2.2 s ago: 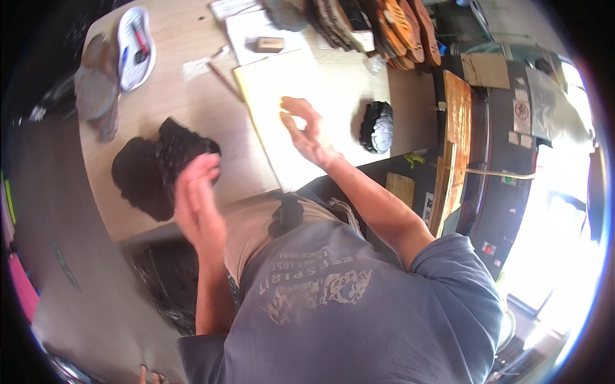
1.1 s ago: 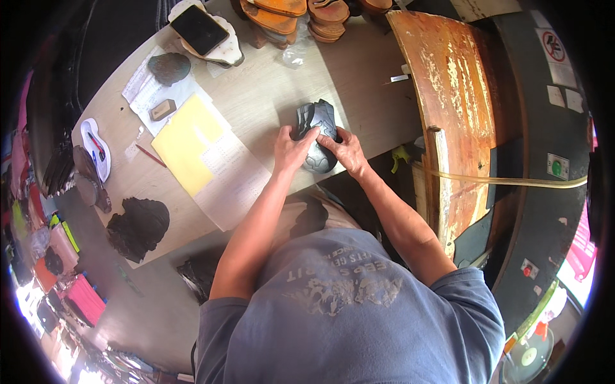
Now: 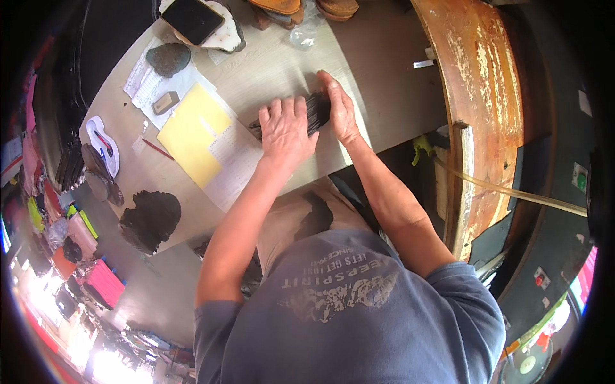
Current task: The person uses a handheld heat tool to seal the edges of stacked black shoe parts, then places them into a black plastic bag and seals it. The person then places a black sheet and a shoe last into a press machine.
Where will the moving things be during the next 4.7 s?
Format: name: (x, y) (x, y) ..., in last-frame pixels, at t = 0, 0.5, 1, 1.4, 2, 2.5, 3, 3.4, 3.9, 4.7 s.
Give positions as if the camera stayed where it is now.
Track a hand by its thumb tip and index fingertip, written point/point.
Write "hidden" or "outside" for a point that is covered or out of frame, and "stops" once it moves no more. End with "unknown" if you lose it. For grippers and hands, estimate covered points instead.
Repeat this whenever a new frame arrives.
stack of black shoe parts: (306, 113) (294, 112) (275, 213) (221, 242) (178, 285) (167, 306) (168, 323) (176, 326) (190, 328) (251, 315)
green air gun with metal nozzle: (421, 147) (421, 147) (421, 147) (428, 150) (254, 259) (211, 298) (230, 309) (219, 297) (223, 292) (222, 283)
left hand: (310, 133)/(297, 98) (302, 134)/(281, 104) (285, 194)/(289, 165) (229, 214)/(237, 189) (182, 274)/(178, 255) (174, 297)/(163, 285) (174, 309)/(162, 293) (182, 306)/(170, 291) (193, 308)/(182, 294) (259, 291)/(234, 265)
right hand: (326, 86)/(315, 81) (330, 89)/(322, 82) (320, 119)/(309, 114) (428, 150)/(437, 146) (289, 257)/(287, 241) (247, 288)/(238, 273) (255, 289)/(252, 278) (250, 269)/(250, 259) (243, 257)/(245, 250) (247, 231)/(248, 225)

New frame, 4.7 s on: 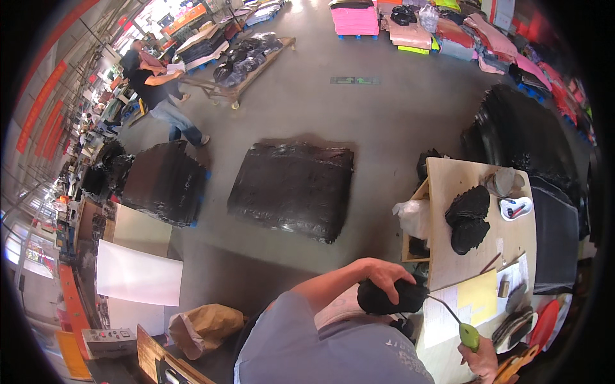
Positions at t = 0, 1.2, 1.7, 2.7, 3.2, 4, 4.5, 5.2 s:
stack of black shoe parts: (392, 296) (455, 232) (445, 224) (420, 252) (388, 294) (397, 279) (413, 249) (433, 232)
green air gun with metal nozzle: (469, 336) (448, 340) (448, 337) (476, 333) (469, 331) (473, 345) (465, 332) (450, 336)
left hand: (392, 303)/(414, 285) (436, 215)/(451, 218) (426, 202)/(445, 201) (422, 237)/(426, 231) (392, 299)/(408, 289) (394, 276)/(417, 273) (403, 228)/(421, 234) (418, 211)/(436, 212)
right hand: (462, 348)/(462, 348) (435, 344)/(440, 338) (433, 342)/(439, 339) (459, 343)/(458, 341) (455, 345)/(456, 334) (456, 357)/(459, 345) (443, 343)/(448, 334) (432, 344)/(438, 338)

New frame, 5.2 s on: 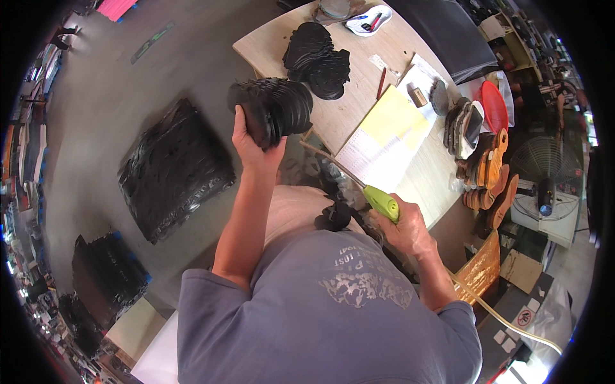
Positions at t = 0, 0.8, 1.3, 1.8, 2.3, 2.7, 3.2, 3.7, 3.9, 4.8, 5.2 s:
stack of black shoe parts: (271, 109) (273, 94) (292, 96) (274, 148) (297, 209) (302, 208) (287, 196) (311, 169) (311, 182) (292, 170) (291, 161)
green air gun with metal nozzle: (381, 203) (378, 203) (380, 201) (420, 191) (410, 178) (410, 177) (418, 178) hidden hidden hidden (457, 252)
left hand: (237, 106)/(256, 90) (236, 94)/(253, 77) (253, 92)/(274, 75) (250, 144)/(275, 128) (285, 217)/(303, 187) (286, 223)/(305, 189) (280, 204)/(293, 172) (295, 166)/(318, 154) (292, 173)/(310, 159) (277, 158)/(305, 147) (281, 146)/(312, 142)
right hand: (375, 214)/(379, 202) (369, 212)/(374, 202) (374, 208)/(378, 199) (411, 202)/(408, 185) (416, 191)/(417, 184) (413, 188)/(416, 184) (415, 190)/(416, 189) (355, 294)/(316, 264) outside outside/(138, 375) (315, 89)/(310, 74)

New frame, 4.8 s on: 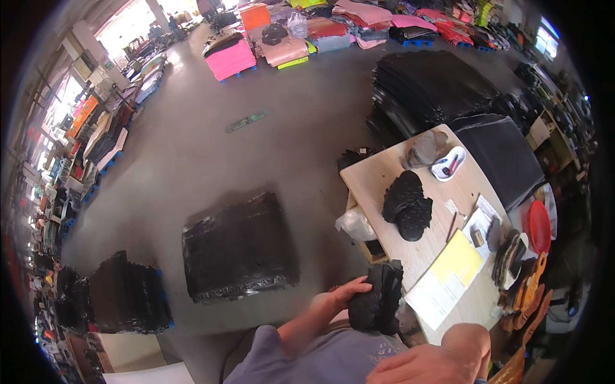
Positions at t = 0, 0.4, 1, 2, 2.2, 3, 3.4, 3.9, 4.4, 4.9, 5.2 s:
stack of black shoe parts: (377, 299) (378, 292) (390, 303) (422, 224) (418, 223) (413, 224) (416, 219) stops
left hand: (368, 287)/(387, 281) (373, 278)/(393, 278) (388, 288)/(397, 286) (420, 203)/(415, 189) (401, 184)/(388, 174) (401, 190)/(398, 186) (403, 195)/(386, 174) (399, 186)/(383, 166) (467, 245)/(468, 243) (483, 325)/(483, 323) (475, 316)/(472, 310)
right hand: outside (422, 256)/(416, 237) (423, 267)/(413, 258) (429, 228)/(430, 234) (421, 222)/(430, 232) (423, 217)/(425, 229) (414, 217)/(435, 219) (418, 215)/(440, 216) outside/(548, 342) unknown

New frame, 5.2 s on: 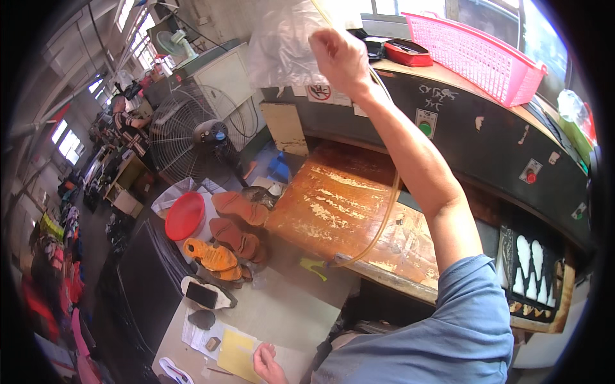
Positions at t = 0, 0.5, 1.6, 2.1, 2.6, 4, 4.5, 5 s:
black plastic bag: (370, 46) (363, 40) (375, 38) (348, 183) (274, 339) (223, 383) outside (215, 378)
left hand: (264, 348)/(263, 343) (274, 339)/(273, 337) (291, 325)/(290, 321) (299, 315)/(288, 294) (252, 348)/(259, 340) outside outside outside
right hand: (322, 40)/(323, 37) (350, 50)/(354, 48) (389, 50)/(387, 46) (349, 269)/(346, 262) (299, 369)/(299, 363) outside/(185, 352) outside (219, 377)/(214, 364)

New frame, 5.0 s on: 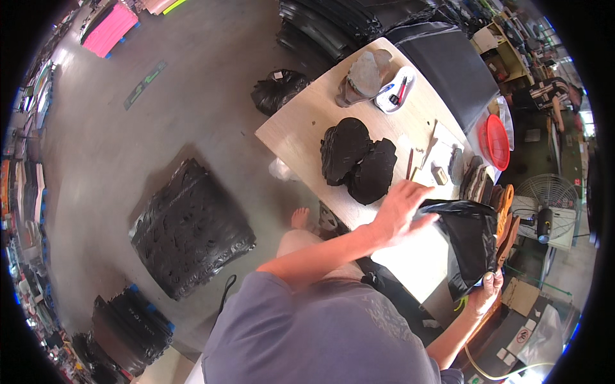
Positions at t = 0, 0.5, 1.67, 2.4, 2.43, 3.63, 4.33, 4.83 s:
black plastic bag: (468, 240) (444, 222) (428, 260) (432, 258) (432, 260) (401, 245) (409, 260) (411, 257)
small wooden block: (439, 176) (439, 176) (439, 176) (439, 176) (439, 176) (443, 194) (442, 224) (441, 224)
yellow notepad: (408, 240) (408, 240) (408, 240) (408, 240) (408, 240) (438, 190) (425, 220) (416, 228)
left hand: (433, 219)/(436, 193) (440, 255)/(436, 261) (406, 240)/(421, 231) (410, 250)/(408, 247) (411, 248)/(409, 246) (380, 241)/(380, 231) (387, 261)/(395, 248) (390, 254)/(396, 245)
right hand: (484, 273)/(487, 261) (441, 262)/(443, 259) (423, 291)/(436, 277) (419, 290)/(420, 280) (414, 292)/(413, 282) (434, 198)/(446, 191) (434, 227)/(445, 221) (434, 227)/(446, 221)

